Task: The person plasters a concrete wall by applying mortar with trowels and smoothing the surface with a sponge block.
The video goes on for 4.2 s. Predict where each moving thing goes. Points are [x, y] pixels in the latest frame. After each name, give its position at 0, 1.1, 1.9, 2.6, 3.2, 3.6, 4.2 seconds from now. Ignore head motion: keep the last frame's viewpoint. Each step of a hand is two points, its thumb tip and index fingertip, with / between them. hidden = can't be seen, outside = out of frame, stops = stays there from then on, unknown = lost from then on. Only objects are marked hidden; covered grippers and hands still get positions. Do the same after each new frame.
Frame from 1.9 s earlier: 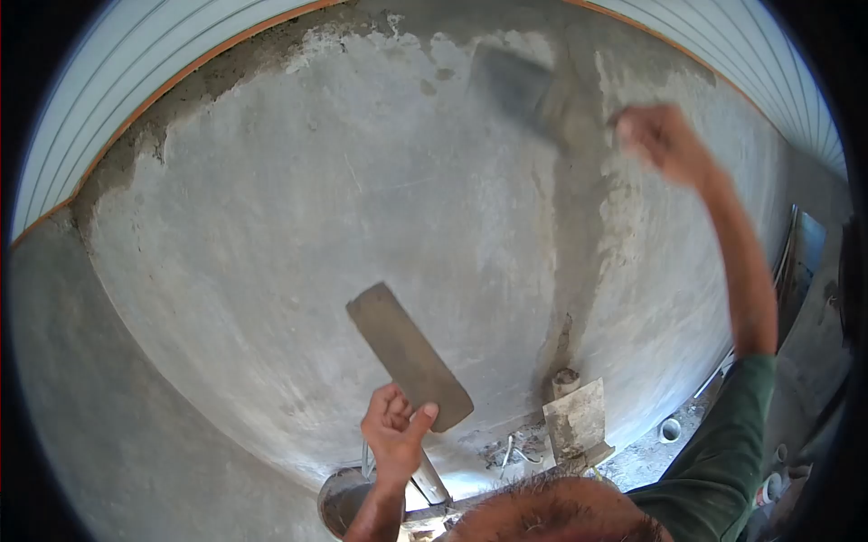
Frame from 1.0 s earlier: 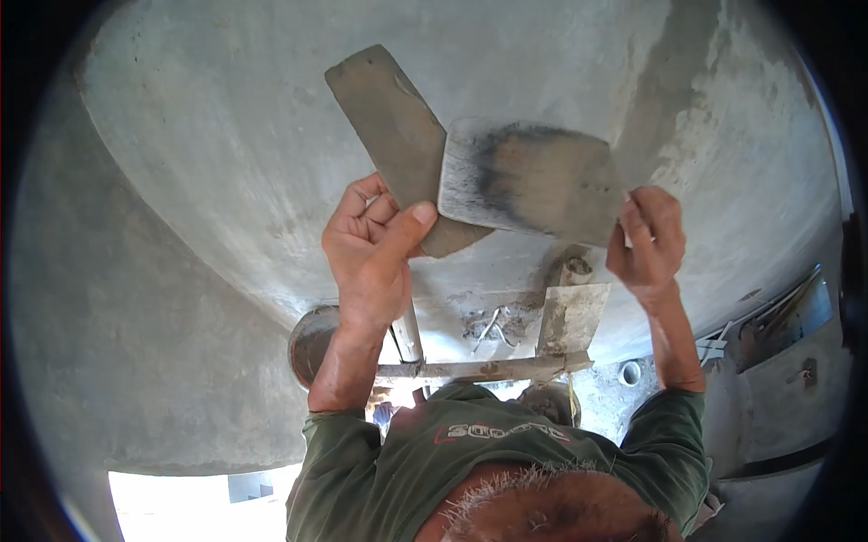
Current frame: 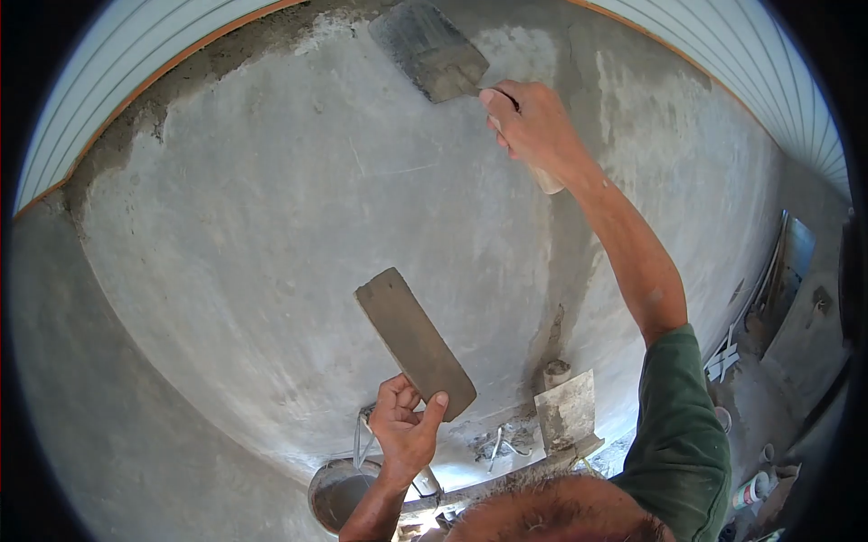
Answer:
metal trowel with wooden handle: [448, 65] [462, 71] [596, 494] hidden hidden hidden hidden
rectangular plastering float block: [415, 344] [429, 344] [520, 395] [563, 384] [626, 110] [589, 79] [569, 48]
left hand: [440, 391]/[415, 371] [449, 390]/[424, 369] [515, 427]/[510, 407] [551, 415]/[558, 394] [474, 375]/[460, 350] [407, 391]/[387, 370] [389, 398]/[369, 370]
right hand: [488, 94]/[493, 112] [514, 93]/[525, 111] [611, 498]/[610, 494] [585, 369]/[563, 361] [620, 125]/[633, 101] [596, 82]/[592, 59] [583, 66]/[573, 40]

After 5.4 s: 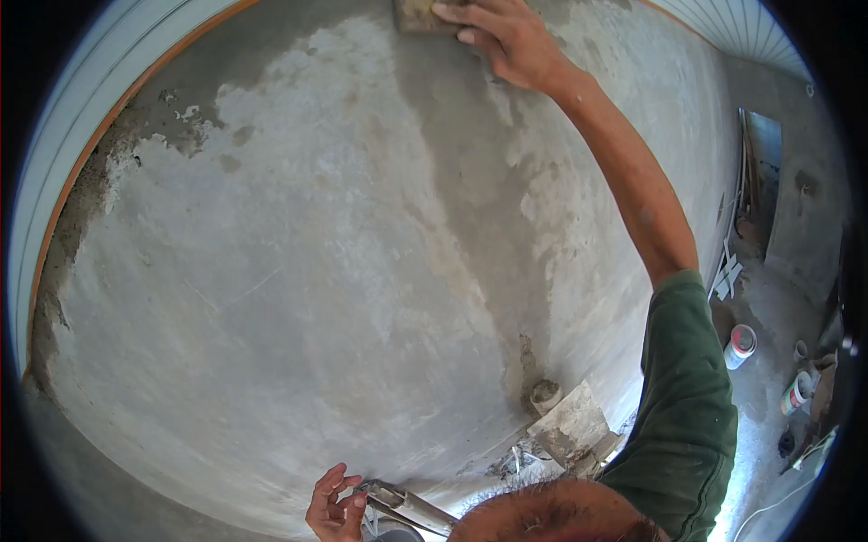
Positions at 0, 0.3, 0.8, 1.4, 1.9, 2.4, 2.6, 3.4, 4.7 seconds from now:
rectangular plastering float block: [437, 14] [470, 13] [458, 13] [440, 14] [424, 16] [444, 14] [475, 2] [382, 53] [217, 134]
left hand: [342, 507]/[332, 469] [356, 498]/[334, 470] [362, 493]/[343, 470] [344, 483]/[348, 467] [340, 482]/[341, 465] [344, 487]/[348, 473] [350, 490]/[354, 475] [348, 478]/[350, 469] [346, 537]/[322, 515]
right hand: [479, 27]/outside [461, 21]/outside [472, 25]/outside [469, 0]/outside [442, 23]/outside [468, 30]/[441, 3] [473, 9]/outside [364, 63]/[362, 32] [169, 110]/[177, 67]

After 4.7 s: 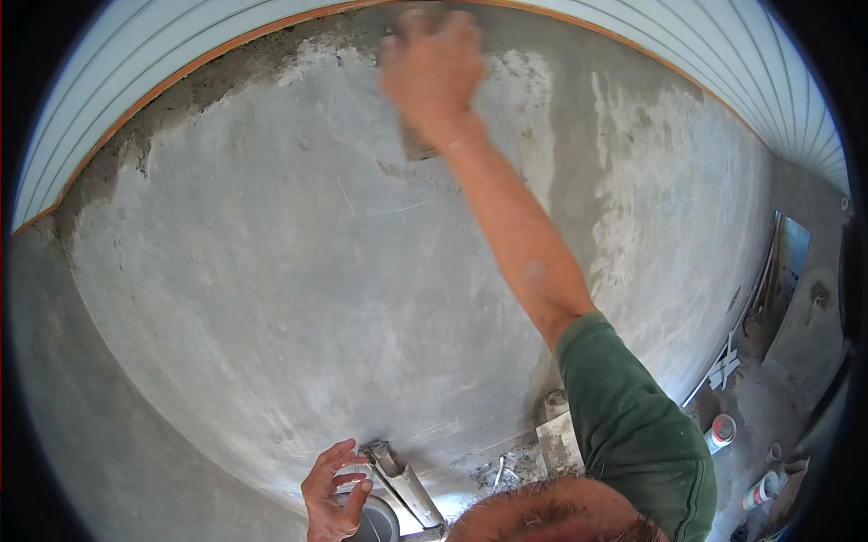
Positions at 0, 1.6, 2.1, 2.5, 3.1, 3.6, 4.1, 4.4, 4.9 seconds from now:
rectangular plastering float block: [422, 81] [596, 204] [585, 173] [605, 188] [627, 207] [590, 212] [571, 207] [597, 208] [599, 257]
left hand: [370, 478]/[354, 450] [393, 461]/[375, 435] [430, 439]/[409, 412] unknown
right hand: [390, 40]/[413, 14] [586, 211]/[581, 193] [595, 189]/[595, 169] unknown

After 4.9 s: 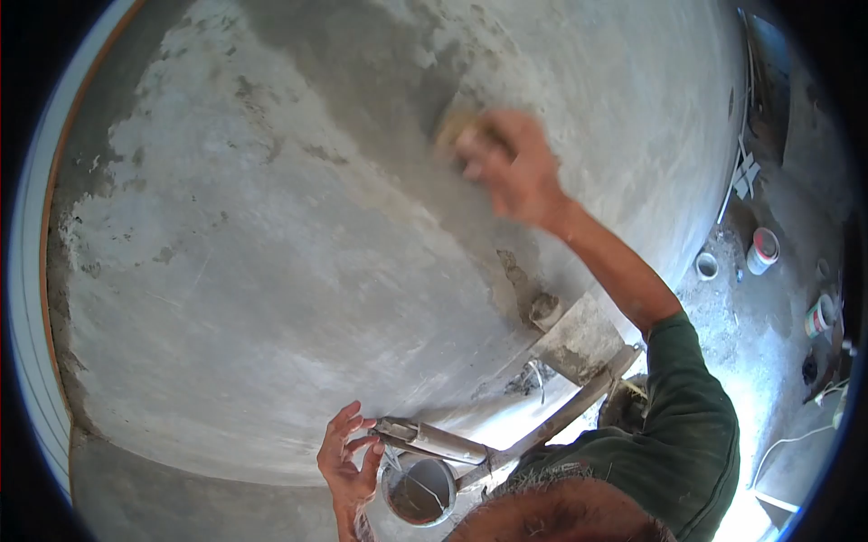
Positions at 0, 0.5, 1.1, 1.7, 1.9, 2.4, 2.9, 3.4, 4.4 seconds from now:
metal trowel with wooden handle: hidden hidden hidden hidden hidden [618, 416] [634, 416] [668, 375] [644, 434]
rectangular plastering float block: [483, 141] [498, 60] [439, 431] [393, 495] [396, 488] [486, 431] [512, 424] [565, 416] [480, 452]
left hand: [385, 437]/[360, 410] [383, 441]/[357, 408] [445, 473]/[449, 457] [400, 526]/[417, 494] [407, 517]/[416, 492] [482, 459]/[487, 445] [501, 441]/[509, 431] [537, 428]/[560, 423] [462, 477]/[466, 454]
right hand: [464, 150]/[461, 112] [480, 75]/[483, 43] [434, 410]/[419, 402] [371, 470]/[365, 493] [381, 463]/[375, 481] [631, 407]/[641, 397] [653, 425]/[653, 422] [705, 428]/[693, 429] [676, 450]/[685, 464]

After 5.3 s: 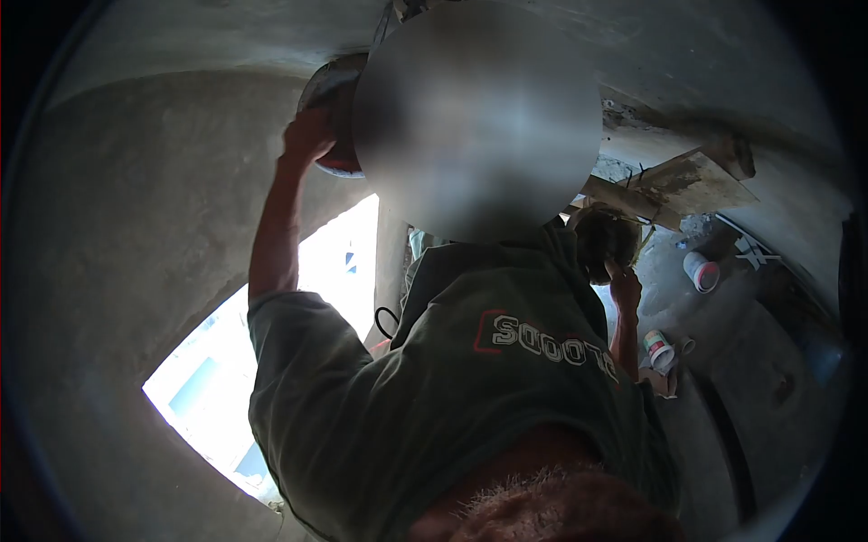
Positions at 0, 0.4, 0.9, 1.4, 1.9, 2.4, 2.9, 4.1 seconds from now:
rectangular plastering float block: [387, 124] [352, 118] [342, 140] [342, 112] [282, 110] [601, 10] hidden hidden
left hand: [333, 123]/[325, 118] [366, 110]/[358, 108] [359, 132]/[345, 116] [366, 111]/[334, 101] [300, 120]/[271, 97] [588, 65]/[677, 36] unknown
right hand: [612, 259]/[619, 267] [629, 287]/[645, 283] [628, 284]/[641, 280] [632, 276]/[644, 272] [658, 235]/[675, 225] [627, 157]/[672, 111] unknown

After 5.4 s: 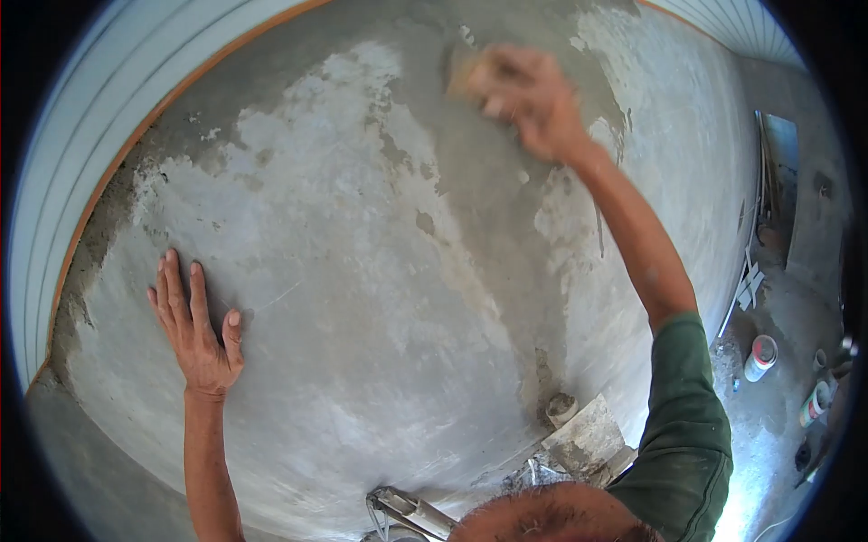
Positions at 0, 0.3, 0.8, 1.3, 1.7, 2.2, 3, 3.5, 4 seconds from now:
rectangular plastering float block: [505, 81] [488, 67] [461, 34] [542, 76] [589, 109] [505, 205] [536, 257] [611, 219] [593, 162]
left hand: [227, 306]/[195, 256] [225, 308]/[195, 257] [228, 306]/[197, 256] [227, 305]/[197, 256] [232, 301]/[202, 254] [230, 302]/[205, 255] [401, 244]/[398, 173] [410, 218]/[415, 152] [313, 373]/[293, 331]
right hand: [482, 93]/[466, 80] [467, 77]/[451, 50] [467, 44]/[458, 17] [471, 30]/[457, 4] [560, 113]/[555, 91] [504, 207]/[500, 182] [533, 248]/[517, 242] [604, 215]/[605, 197] [571, 173]/[573, 147]

